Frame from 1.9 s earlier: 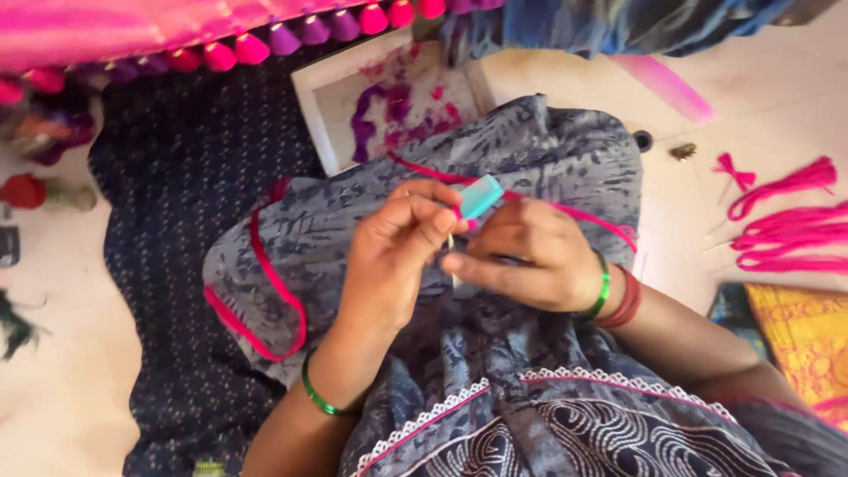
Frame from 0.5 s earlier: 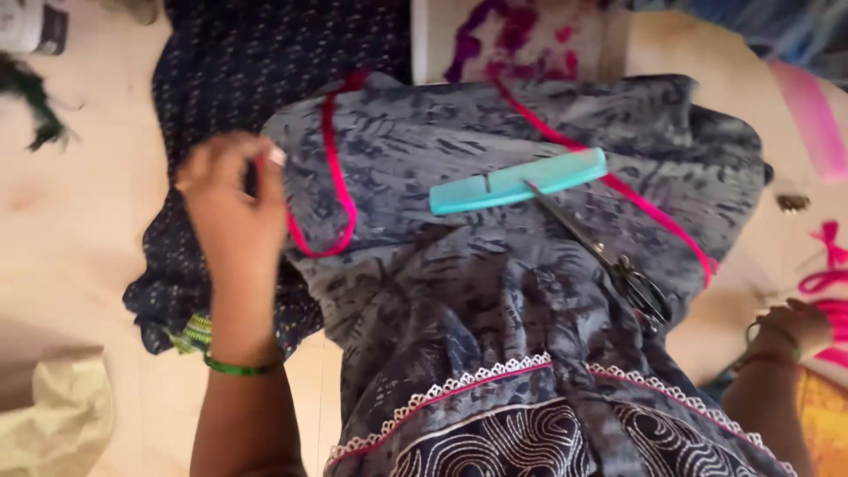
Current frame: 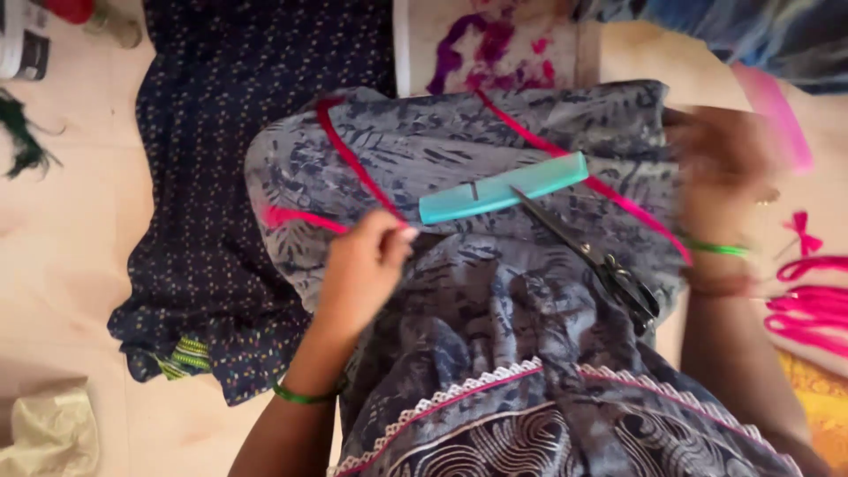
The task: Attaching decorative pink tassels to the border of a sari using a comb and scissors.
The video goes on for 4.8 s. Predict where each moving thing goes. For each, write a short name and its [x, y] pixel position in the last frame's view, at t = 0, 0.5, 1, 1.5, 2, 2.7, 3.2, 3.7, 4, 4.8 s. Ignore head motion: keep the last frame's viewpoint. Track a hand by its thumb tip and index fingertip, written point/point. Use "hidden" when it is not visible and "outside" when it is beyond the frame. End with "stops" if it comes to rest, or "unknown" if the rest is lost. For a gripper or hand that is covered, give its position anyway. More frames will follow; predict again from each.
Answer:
pink silk thread bundle: [378, 196] [367, 203] [377, 167] [414, 174] [417, 177] [363, 168] [379, 175] [404, 177] [399, 175] [363, 174]
black-handled scissors: [591, 258] [591, 258] [591, 258] [591, 258] [629, 256] [623, 197] [580, 159] stops
sewing needle: hidden hidden hidden hidden [684, 277] [684, 277] hidden hidden hidden [562, 193]
left hand: [408, 232]/[396, 232] [277, 206]/[261, 186] [563, 191]/[566, 149] [582, 206]/[581, 198] [573, 152]/[566, 150] [545, 136]/[545, 141] [532, 133]/[526, 136] [544, 167]/[543, 163] [550, 162]/[550, 160] [551, 185]/[555, 178]
right hand: [692, 160]/[699, 133] [528, 198]/[520, 206] [541, 193]/[535, 189] [593, 205]/[588, 208] [637, 323]/[644, 290] [598, 301]/[595, 284] [659, 294]/[661, 271] [662, 270]/[675, 267] [739, 240]/[749, 226] [581, 213]/[584, 204]

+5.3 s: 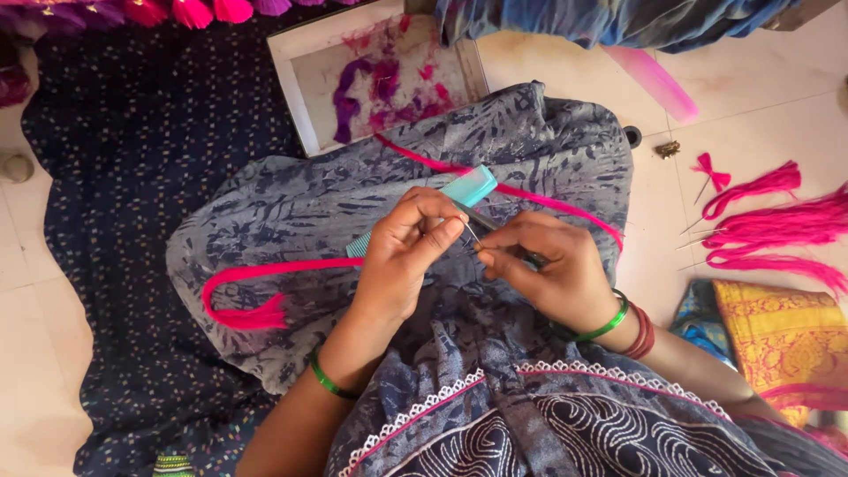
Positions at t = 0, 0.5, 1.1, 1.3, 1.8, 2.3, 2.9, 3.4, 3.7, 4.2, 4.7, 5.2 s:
pink silk thread bundle: [272, 269] [260, 270] [251, 270] [248, 272] [258, 268] [270, 267] [250, 272] [242, 280] [326, 292] [471, 223] hidden [817, 146]
left hand: [458, 226]/[457, 223] [460, 235]/[462, 225] [481, 257]/[469, 240] [474, 247]/[469, 243] [456, 249]/[456, 233] [455, 248]/[455, 232] [464, 255]/[459, 237] [460, 253]/[460, 240] [457, 260]/[462, 251] [399, 282]/[410, 273] [461, 231]/[471, 235] [425, 230]/[421, 230]
right hand: [487, 258]/[485, 248] [485, 264]/[483, 253] [483, 233]/[482, 228] [487, 224]/[481, 224] [486, 241]/[473, 222] [480, 242]/[477, 231] [486, 246]/[482, 235] [492, 242]/[475, 214] [563, 191]/[548, 189] [564, 173]/[550, 159] [497, 241]/[498, 230] outside

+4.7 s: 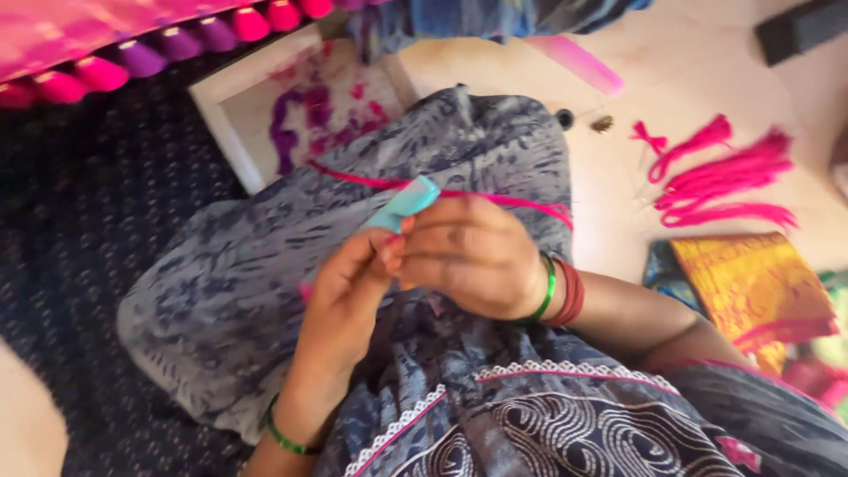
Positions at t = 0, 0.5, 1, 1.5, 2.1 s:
pink silk thread bundle: hidden [732, 107] [726, 157] [693, 151] [693, 151]
pink silk thread bundle: [450, 193] [450, 193] [450, 193] [434, 194] [505, 158]
left hand: [390, 253]/[403, 254] [367, 253]/[364, 254] [337, 244]/[333, 237] [349, 250]/[347, 242] [464, 172]/[472, 168]
right hand: [416, 262]/[411, 253] outside [663, 200]/[667, 194] [489, 211]/[494, 202] [547, 139]/[543, 143]

